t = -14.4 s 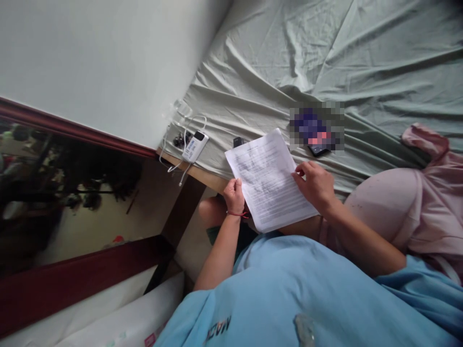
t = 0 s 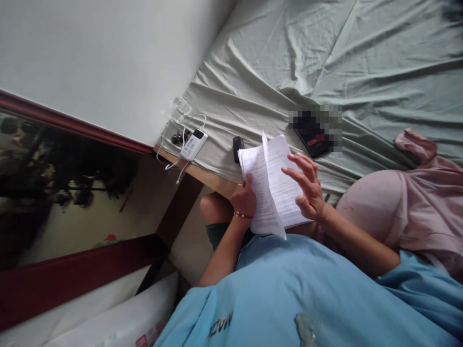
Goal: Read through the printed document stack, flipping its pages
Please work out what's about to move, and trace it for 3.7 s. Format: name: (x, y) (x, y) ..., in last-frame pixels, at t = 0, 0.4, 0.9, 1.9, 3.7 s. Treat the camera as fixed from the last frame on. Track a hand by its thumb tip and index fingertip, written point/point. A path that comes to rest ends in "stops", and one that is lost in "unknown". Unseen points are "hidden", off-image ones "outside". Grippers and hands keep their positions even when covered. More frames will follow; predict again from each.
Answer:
printed document stack: (272, 186) (272, 189) (269, 191) (263, 195) (275, 196)
left hand: (247, 186)/(248, 175) (240, 183)/(236, 174) (236, 182)/(241, 176) (233, 168)/(244, 180) (240, 170)/(243, 175)
right hand: (298, 200)/(280, 171) (290, 175)/(292, 172) (282, 177)/(285, 180) (224, 162)/(236, 167) (247, 154)/(238, 150)

